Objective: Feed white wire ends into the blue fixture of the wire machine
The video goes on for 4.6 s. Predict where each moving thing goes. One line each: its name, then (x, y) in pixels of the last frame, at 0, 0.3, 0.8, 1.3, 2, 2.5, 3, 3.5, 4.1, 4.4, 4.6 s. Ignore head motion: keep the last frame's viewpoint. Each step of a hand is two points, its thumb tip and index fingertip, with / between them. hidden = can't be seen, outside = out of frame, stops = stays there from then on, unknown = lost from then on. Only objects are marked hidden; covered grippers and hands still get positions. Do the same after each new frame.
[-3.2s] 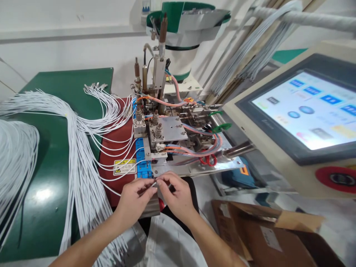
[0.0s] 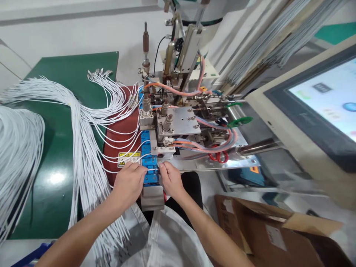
white wire: (113, 187) (122, 177) stops
white wire: hidden hidden (139, 194) (140, 186) (134, 191) (133, 191) (131, 191) (131, 190) (132, 186) (130, 181) (130, 181)
left hand: (143, 172)/(147, 173) (138, 184)/(144, 179) (139, 195)/(140, 199) (157, 180)/(161, 174) (155, 178)/(156, 179) (153, 176)/(154, 177) (153, 178)/(157, 180) (154, 178)/(155, 176) (151, 176)/(153, 170) (144, 171)/(149, 172) (143, 171)/(148, 173)
right hand: (161, 165)/(162, 175) (175, 161)/(170, 169) (176, 170)/(170, 179) (165, 177)/(161, 179) (163, 175)/(160, 179) (161, 174)/(160, 179) (162, 176)/(161, 181) (161, 176)/(158, 182) (165, 172)/(162, 176) (163, 170)/(161, 173) (163, 169)/(162, 173)

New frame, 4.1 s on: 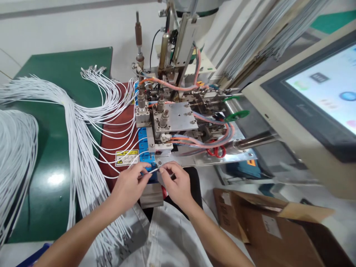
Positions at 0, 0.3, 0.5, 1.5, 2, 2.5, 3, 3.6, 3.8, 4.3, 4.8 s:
white wire: (129, 185) (128, 180) (128, 180) (123, 165) stops
white wire: hidden hidden hidden hidden (135, 183) (118, 195) (120, 190) (121, 189) (122, 189) (122, 189) (116, 199)
left hand: (149, 174)/(151, 167) (142, 169)/(147, 170) (141, 169)/(146, 171) (133, 198)/(132, 200) (139, 179)/(141, 178) (162, 179)/(162, 175) (156, 176)/(159, 177) (154, 176)/(154, 176) (154, 176)/(154, 176) (154, 176)/(154, 176) (153, 180)/(155, 183)
right hand: (162, 170)/(160, 174) (161, 167)/(159, 170) (161, 167)/(160, 171) (177, 159)/(173, 169) (194, 170)/(173, 173) (164, 175)/(159, 172) (165, 173)/(163, 175) (160, 170)/(159, 174) (161, 170)/(160, 172) (160, 172)/(159, 176) (160, 175)/(160, 182)

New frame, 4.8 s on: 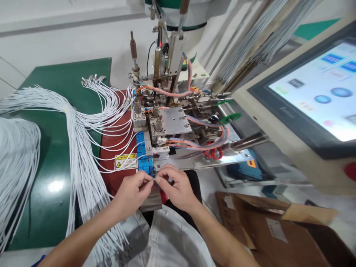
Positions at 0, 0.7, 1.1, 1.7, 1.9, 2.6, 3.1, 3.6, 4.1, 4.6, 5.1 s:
white wire: (113, 197) (115, 193) (111, 191) (109, 189) (109, 190) (109, 191) (116, 182) stops
white wire: hidden hidden hidden hidden hidden hidden hidden hidden (135, 185) (120, 190) (118, 191)
left hand: (151, 183)/(153, 186) (152, 179)/(151, 172) (141, 173)/(147, 173) (140, 170)/(144, 172) (139, 170)/(143, 172) (139, 173)/(142, 173) (135, 181)/(141, 177) unknown
right hand: (157, 178)/(157, 184) (158, 175)/(158, 180) (159, 170)/(158, 173) (158, 167)/(157, 171) (159, 166)/(158, 172) (157, 164)/(159, 175) (172, 158)/(170, 170) (176, 163)/(173, 175) (176, 179)/(165, 180) (161, 177)/(159, 182) (158, 177)/(156, 180)

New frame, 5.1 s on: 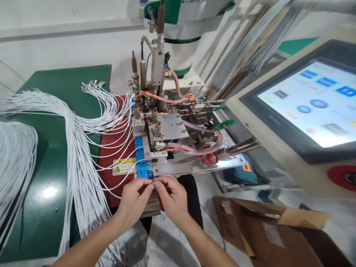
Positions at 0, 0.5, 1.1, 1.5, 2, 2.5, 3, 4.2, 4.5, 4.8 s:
white wire: (117, 197) (116, 196) (116, 196) (116, 195) (117, 194) (116, 196) (109, 196) (109, 195) (119, 187) (119, 187)
left hand: (151, 185)/(154, 186) (149, 184)/(152, 185) (150, 183)/(149, 186) (151, 184)/(150, 184) (152, 183)/(151, 178) (150, 183)/(150, 176) (139, 177)/(144, 179) (139, 180)/(144, 178) (132, 190)/(141, 184) (120, 219)/(115, 225)
right hand: (157, 182)/(155, 185) (156, 182)/(153, 186) (155, 182)/(153, 188) (155, 181)/(155, 184) (155, 180)/(155, 183) (156, 181)/(155, 185) (156, 174)/(156, 179) (155, 169)/(159, 180) (169, 165)/(165, 174) (173, 170)/(169, 179)

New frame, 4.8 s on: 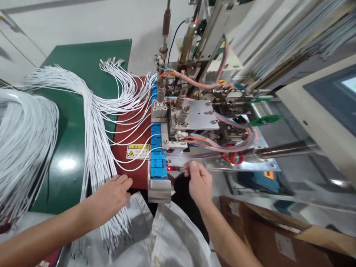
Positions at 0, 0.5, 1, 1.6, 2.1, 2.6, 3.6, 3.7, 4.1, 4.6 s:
white wire: hidden (150, 174) (141, 172) (139, 172) (128, 179) (133, 175) (126, 172) (126, 172) (125, 172) (135, 162)
left hand: (131, 198)/(126, 203) (161, 175)/(168, 171) (168, 172)/(172, 175) (164, 171)/(166, 173) (163, 178)/(168, 183) (163, 172)/(166, 164) (153, 163)/(156, 166) (153, 163)/(157, 166) (151, 166)/(156, 167) (123, 200)/(121, 205)
right hand: (192, 161)/(185, 171) (187, 174)/(182, 175) (177, 173)/(174, 172) (172, 171)/(170, 173) (171, 175)/(170, 181) (172, 170)/(171, 172) (172, 163)/(171, 168) (172, 160)/(170, 167) (173, 158)/(172, 168) (190, 160)/(182, 169)

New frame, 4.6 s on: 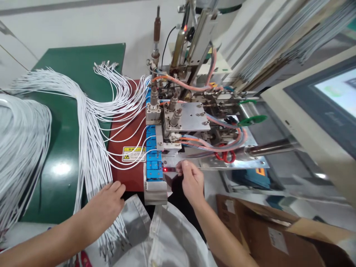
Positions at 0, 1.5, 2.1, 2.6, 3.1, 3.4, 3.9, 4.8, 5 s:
white wire: hidden (133, 172) (132, 173) (127, 176) (126, 175) (122, 171) (121, 172) (132, 164) (132, 164)
left hand: (120, 204)/(117, 210) (162, 175)/(165, 177) (159, 176)/(162, 179) (156, 175)/(157, 178) (157, 175)/(159, 174) (150, 171)/(153, 171) (147, 166)/(151, 167) (137, 183)/(142, 182) (120, 206)/(120, 209)
right hand: (184, 161)/(177, 170) (170, 173)/(167, 177) (167, 175)/(166, 178) (166, 172)/(165, 181) (165, 172)/(163, 177) (169, 167)/(167, 171) (166, 164)/(167, 170) (184, 156)/(179, 166) (186, 158)/(180, 168)

